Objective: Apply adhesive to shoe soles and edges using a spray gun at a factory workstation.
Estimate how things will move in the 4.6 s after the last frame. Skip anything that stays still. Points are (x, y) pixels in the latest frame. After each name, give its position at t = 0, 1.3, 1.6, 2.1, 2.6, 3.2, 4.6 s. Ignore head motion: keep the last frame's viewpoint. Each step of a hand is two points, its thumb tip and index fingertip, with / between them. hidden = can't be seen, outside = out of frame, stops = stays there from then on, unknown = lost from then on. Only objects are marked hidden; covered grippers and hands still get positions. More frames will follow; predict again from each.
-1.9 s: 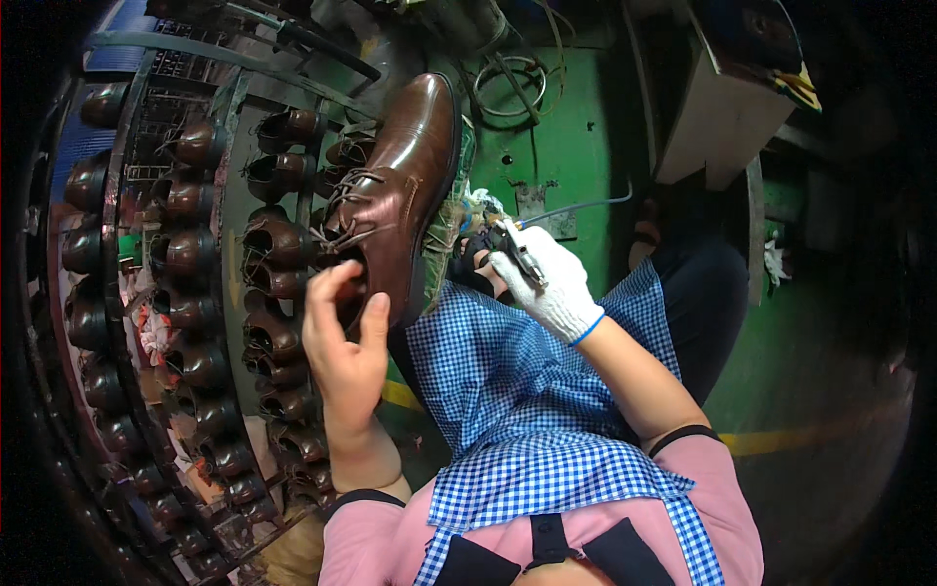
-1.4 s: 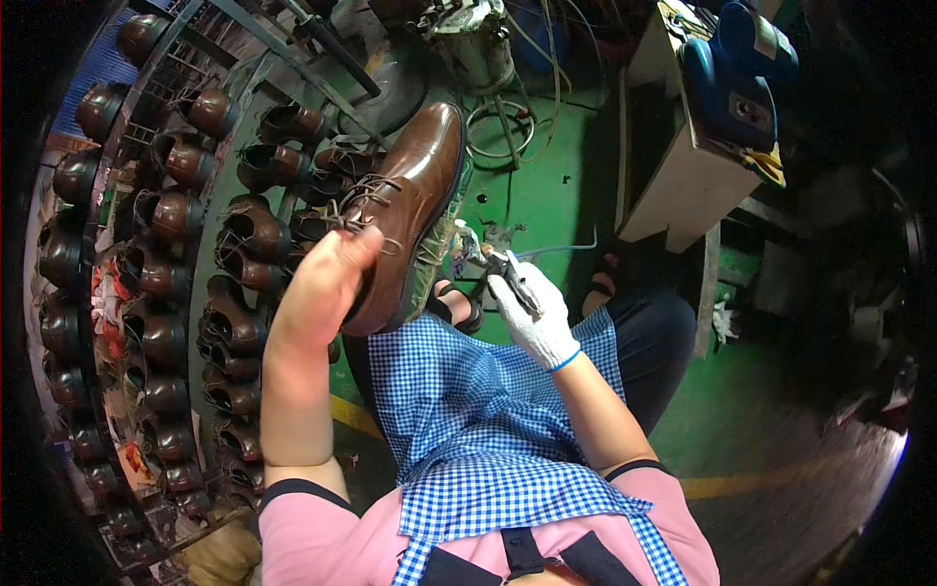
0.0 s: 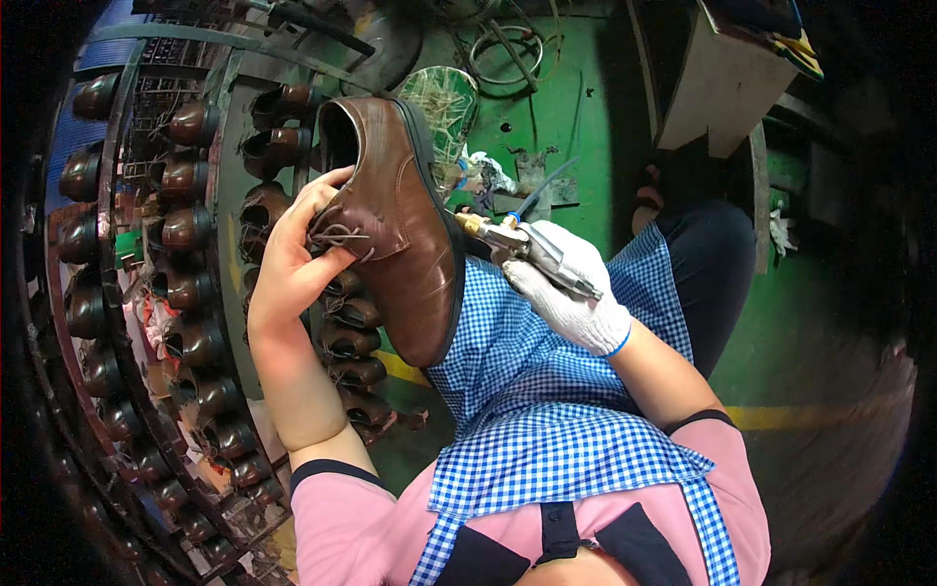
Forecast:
metal spray gun: (533, 251) (553, 219) (512, 200) (568, 180) (579, 157) (616, 152) (565, 168)
brown leather shoe: (395, 227) (398, 229) (362, 279) (373, 422) (329, 515) (262, 478) (262, 487)
left hand: (358, 254)/(351, 218) (362, 256)/(351, 223) (334, 301)/(311, 281) (339, 425)/(335, 415) (357, 542)/(358, 532) (246, 504)/(252, 492) (277, 495)/(275, 503)
right hand: (501, 272)/(507, 253) (522, 231)/(524, 211) (498, 211)/(505, 178) (553, 185)/(544, 158) (557, 156)/(551, 130) (591, 138)/(594, 117) (548, 165)/(540, 132)

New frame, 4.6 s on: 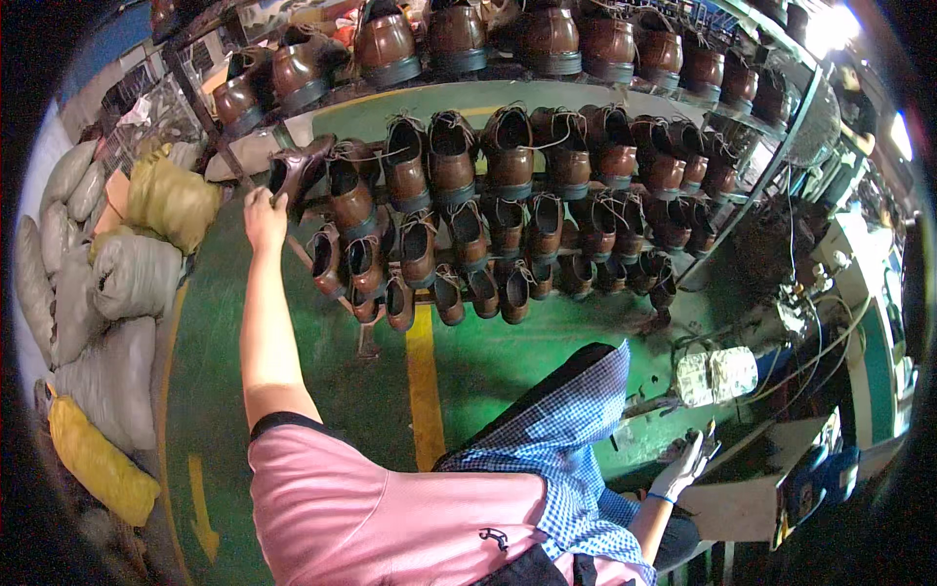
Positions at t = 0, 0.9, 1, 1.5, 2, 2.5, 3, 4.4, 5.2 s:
metal spray gun: (700, 447) (692, 433) (687, 422) (693, 415) (715, 421) (671, 440) (690, 463) (656, 419) (698, 448)
brown leather shoe: (351, 188) (374, 249) (442, 298) (747, 369) (724, 366) (725, 373) (727, 381) (720, 377) (720, 373)
tape-wrapped swivel shoe stand: (716, 375) (716, 375) (716, 375) (716, 375) (716, 375) (708, 392) (709, 395) (704, 391) (710, 386)
left hand: (285, 194)/(270, 189) (361, 246)/(348, 212) (412, 330)/(387, 283) (688, 379)/(696, 370) (664, 368)/(675, 365) (668, 411)/(698, 411) (680, 413)/(700, 419) (675, 407)/(691, 416) (671, 405)/(690, 420)
right hand: (704, 438)/(713, 426) (701, 423)/(703, 416) (692, 412)/(693, 406) (686, 403)/(693, 397) (712, 408)/(726, 402) (669, 432)/(669, 431) (687, 456)/(686, 447) (649, 420)/(655, 423) (696, 442)/(689, 439)

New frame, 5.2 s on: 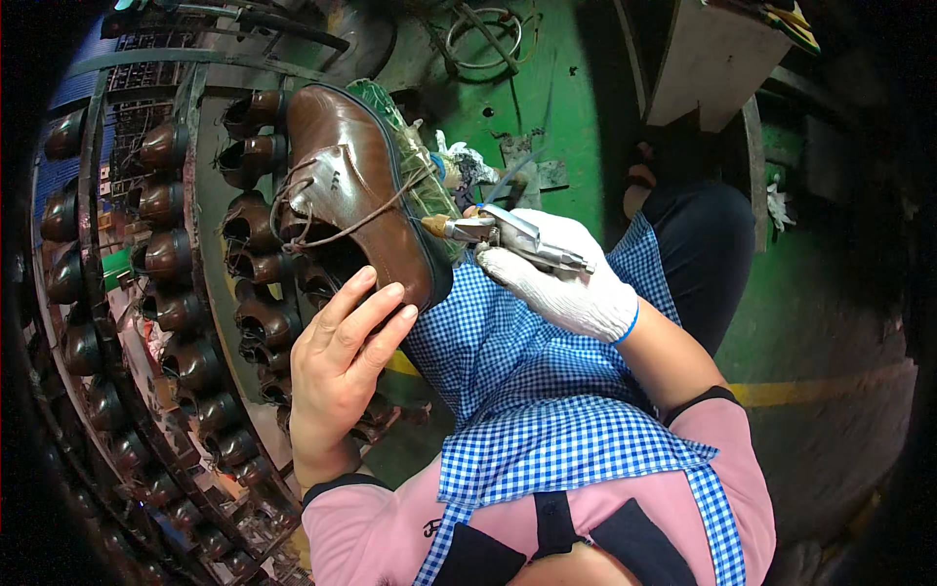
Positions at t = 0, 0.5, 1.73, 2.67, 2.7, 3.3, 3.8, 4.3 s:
metal spray gun: (507, 239) (504, 242) (563, 282) (580, 150) (572, 146) (493, 120) (470, 189) (482, 212)
brown leather shoe: (359, 198) (357, 199) (377, 199) (438, 114) (436, 110) (364, 171) (364, 178) (364, 169)
tape-wrapped swivel shoe stand: (414, 164) (414, 162) (445, 156) hidden hidden hidden (423, 114) (419, 125)
left hand: (385, 336)/(412, 310) (381, 339)/(409, 309) (401, 303)/(434, 260) (449, 98)/(436, 34) (445, 88)/(431, 29) (384, 37)/(351, 19) (363, 39)/(329, 37) (241, 176)/(247, 141)
right hand: (479, 265)/(484, 249) (473, 271)/(481, 255) (532, 310)/(548, 290) (539, 168)/(547, 170) (533, 162)/(543, 162) (456, 145)/(469, 132) (443, 204)/(456, 184) (454, 232)/(467, 207)

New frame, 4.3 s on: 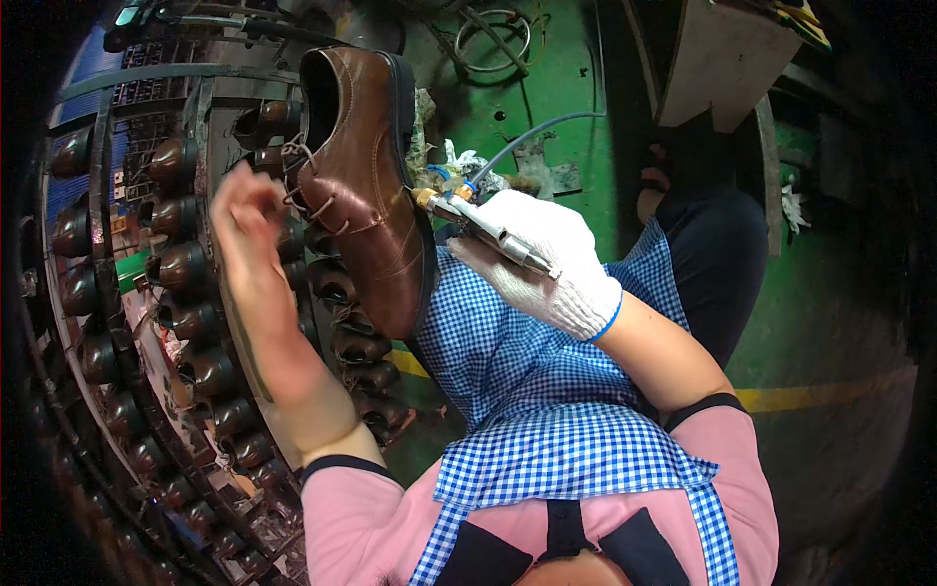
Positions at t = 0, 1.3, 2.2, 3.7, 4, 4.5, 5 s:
metal spray gun: (485, 230) (546, 296) (605, 250) (482, 172) (473, 194) (467, 232) (465, 282)
brown leather shoe: (366, 190) (377, 207) (395, 184) (357, 193) (357, 200) (358, 208) (357, 211)
tape-wrapped swivel shoe stand: (419, 144) (401, 144) hidden (422, 196) (422, 196) (418, 178) (417, 176)
left hand: (245, 203)/(251, 165) (397, 314)/(394, 301) (436, 233)/(432, 208) (382, 85)/(339, 87) (370, 85)/(326, 94) (355, 88)/(313, 105) (352, 89)/(307, 110)
right hand: (457, 250)/(470, 225) (515, 320)/(539, 298) (571, 263)/(581, 250) (453, 192)/(459, 168) (447, 210)/(450, 184) (445, 248)/(459, 231) (450, 289)/(459, 270)

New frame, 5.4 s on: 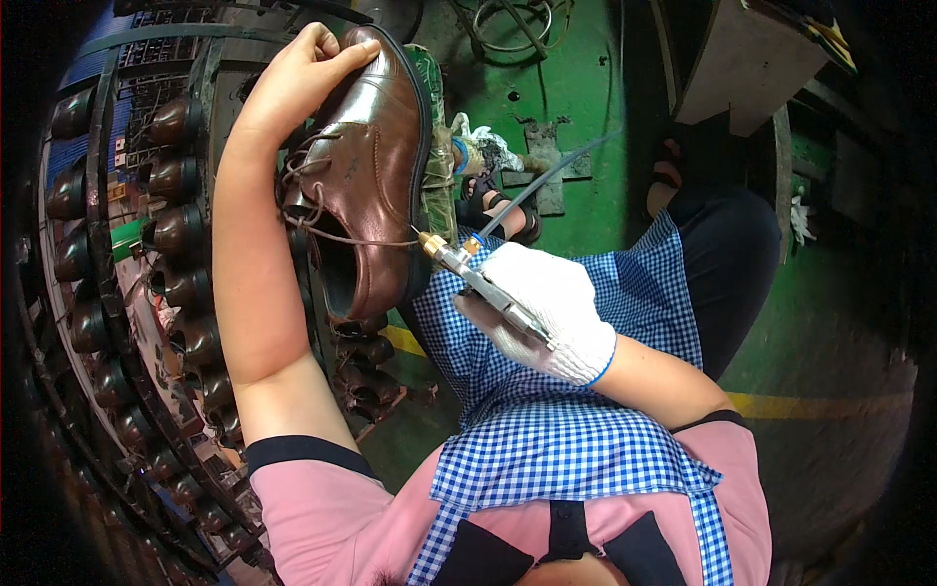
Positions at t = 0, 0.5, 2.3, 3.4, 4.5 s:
metal spray gun: (486, 289) (534, 200) (542, 69) (602, 158) (565, 207)
brown leather shoe: (366, 176) (362, 161) (379, 138) (371, 141) (439, 305)
left hand: (375, 49)/(325, 68) (301, 219)/(265, 202) (349, 229)/(333, 239) (312, 183)/(328, 173) (351, 367)/(380, 326)
right hand: (470, 296)/(477, 279) (511, 209)/(520, 182) (500, 80)/(497, 59) (569, 163)/(556, 135) (551, 218)/(526, 182)

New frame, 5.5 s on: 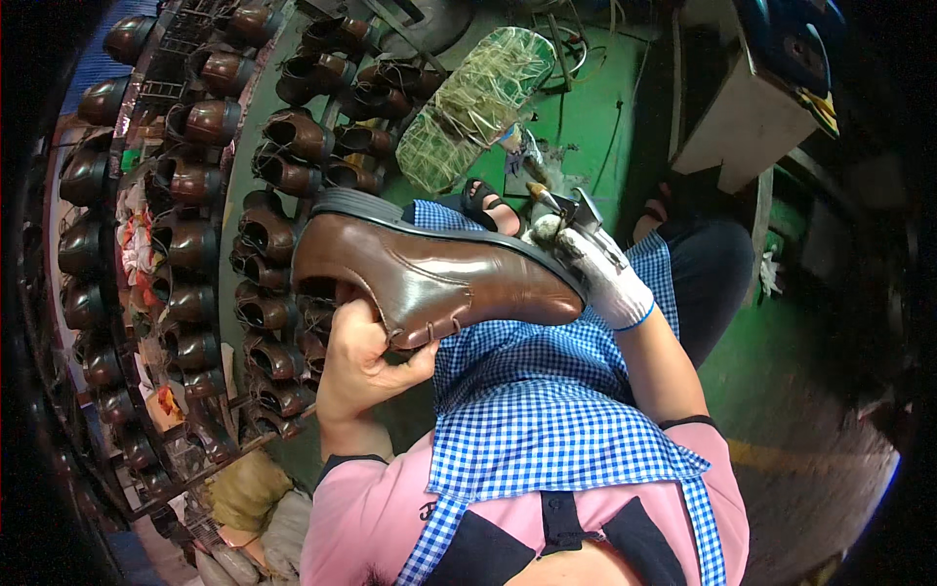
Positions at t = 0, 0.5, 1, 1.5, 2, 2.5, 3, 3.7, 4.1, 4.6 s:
metal spray gun: (565, 209) (563, 224) (569, 209) (567, 160) (567, 157) (582, 162) (578, 157) (552, 176) (559, 160) (529, 151)
brown leather shoe: (432, 275) (449, 269) (455, 262) (269, 384) (219, 399) (209, 384) (202, 384) (200, 391) stops
brown leather shoe: hidden hidden hidden (196, 370) (196, 370) (196, 370) (196, 370) (197, 357) (181, 385) (282, 274)
left hand: (426, 346)/(431, 311) (446, 347)/(454, 312) (440, 329)/(435, 307) (282, 463)/(282, 440) (212, 431)/(210, 418) (184, 387)/(175, 384) (213, 397)/(207, 398) (206, 341)/(202, 339) (204, 391)/(197, 389) (316, 354)/(300, 311)
right hand: (559, 229)/(535, 203) (556, 247)/(529, 240) (558, 251)/(537, 228) (548, 161)/(550, 132) (553, 141)/(557, 113) (565, 147)/(567, 122) (565, 151)/(568, 123) (535, 165)/(543, 137) (543, 155)/(564, 116) (494, 147)/(521, 112)

